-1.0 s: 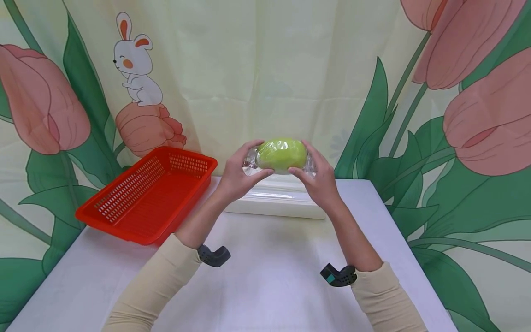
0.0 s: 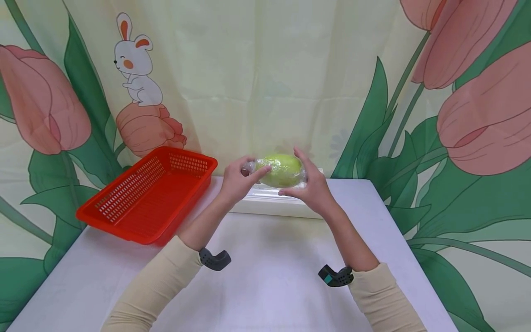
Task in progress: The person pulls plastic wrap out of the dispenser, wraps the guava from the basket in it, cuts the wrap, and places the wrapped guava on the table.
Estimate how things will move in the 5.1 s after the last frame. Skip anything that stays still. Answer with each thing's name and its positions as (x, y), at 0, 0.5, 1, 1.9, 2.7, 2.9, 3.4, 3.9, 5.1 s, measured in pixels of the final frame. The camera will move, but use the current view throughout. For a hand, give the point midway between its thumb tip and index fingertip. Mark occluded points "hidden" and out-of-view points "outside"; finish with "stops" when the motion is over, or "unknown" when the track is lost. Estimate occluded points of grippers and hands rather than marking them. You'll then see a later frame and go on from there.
green guava: (280, 170) (279, 178) (278, 186) (276, 192) (278, 193) (277, 192) (277, 192) (276, 189) (276, 184)
clear plastic wrap: (278, 186) (276, 190) stops
left hand: (268, 167) (268, 167) (277, 189) (276, 192) (276, 196) (275, 196) (276, 193) (272, 189) (270, 186)
right hand: (289, 170) (283, 179) (286, 183) (282, 194) (284, 193) (282, 191) (285, 192) (284, 191) (286, 186)

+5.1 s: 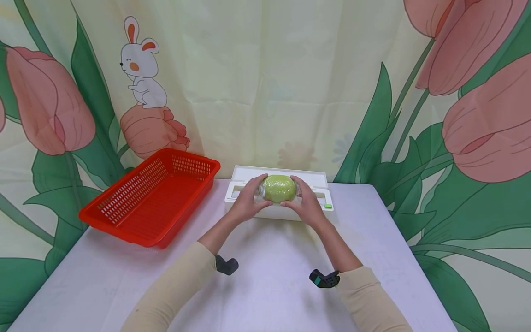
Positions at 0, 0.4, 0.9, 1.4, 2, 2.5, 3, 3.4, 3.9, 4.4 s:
green guava: (280, 188) (280, 186) (280, 182) (281, 181) (281, 179) (282, 176) (283, 173) (284, 171) stops
left hand: (273, 190) (273, 187) (273, 184) (273, 183) (274, 181) (274, 178) (275, 175) (275, 173) stops
right hand: (289, 190) (290, 188) (290, 185) (291, 184) (292, 182) (293, 179) (295, 176) (296, 174) stops

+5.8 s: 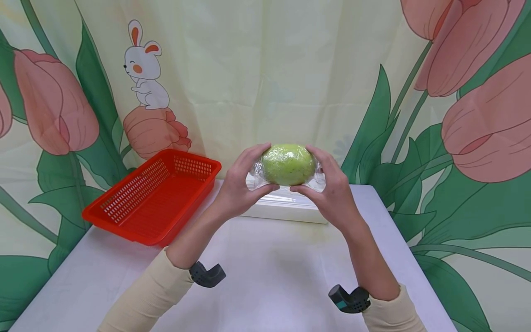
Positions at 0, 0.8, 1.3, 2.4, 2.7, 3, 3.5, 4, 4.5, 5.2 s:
green guava: (288, 164) (288, 167) (287, 172) (285, 177) (285, 177) (284, 178) (282, 181) stops
clear plastic wrap: (285, 187) (285, 189) (285, 192) (285, 194) (285, 194) (284, 195) stops
left hand: (277, 167) (278, 170) (278, 175) (279, 179) (279, 179) (279, 180) stops
right hand: (302, 169) (303, 169) (302, 170) (300, 175) (298, 182) (296, 185) (296, 187) (294, 189) (290, 189) (291, 184)

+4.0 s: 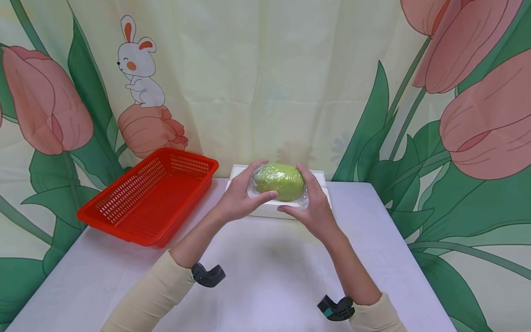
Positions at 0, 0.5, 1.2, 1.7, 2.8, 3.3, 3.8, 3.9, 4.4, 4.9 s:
left hand: (276, 178) (276, 179) (274, 181) (274, 186) (276, 185) (275, 184) (275, 186) (275, 187) (273, 185) (271, 191)

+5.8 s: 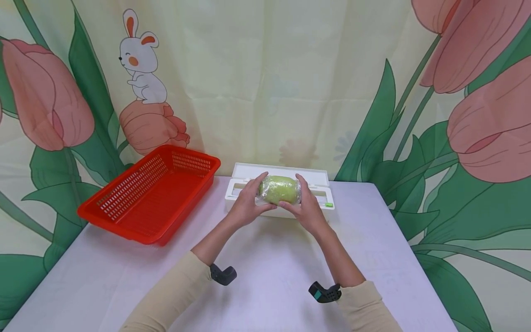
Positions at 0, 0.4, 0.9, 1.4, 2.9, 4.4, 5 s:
green guava: (280, 190) (278, 191) (276, 191) (276, 192) (278, 191) (280, 176) (281, 172)
left hand: (274, 190) (273, 189) (271, 192) (271, 191) (272, 191) (274, 178) (274, 173)
right hand: (291, 188) (290, 193) (289, 196) (288, 195) (289, 193) (293, 180) (295, 174)

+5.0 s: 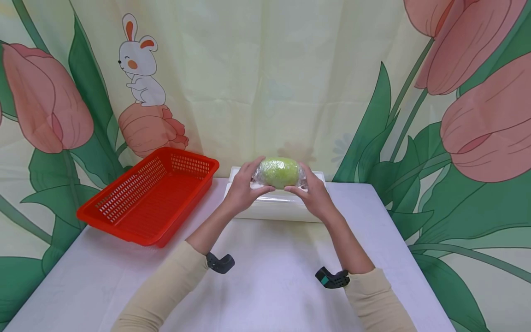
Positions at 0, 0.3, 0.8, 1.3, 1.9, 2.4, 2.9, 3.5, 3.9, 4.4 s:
green guava: (279, 172) (280, 171) (280, 168) (280, 166) (280, 175) (277, 187) (276, 199) (275, 209) (274, 213) (274, 216)
clear plastic wrap: (279, 189) (280, 188) (280, 187) (280, 186) (280, 192) (277, 195) (276, 199) (275, 205) stops
left hand: (272, 174) (272, 172) (272, 169) (272, 168) (273, 177) (274, 189) (274, 200) (271, 208) (272, 215) (271, 219)
right hand: (293, 175) (294, 173) (295, 171) (296, 169) (296, 174) (293, 181) (286, 198) (285, 211) (284, 212) (282, 214)

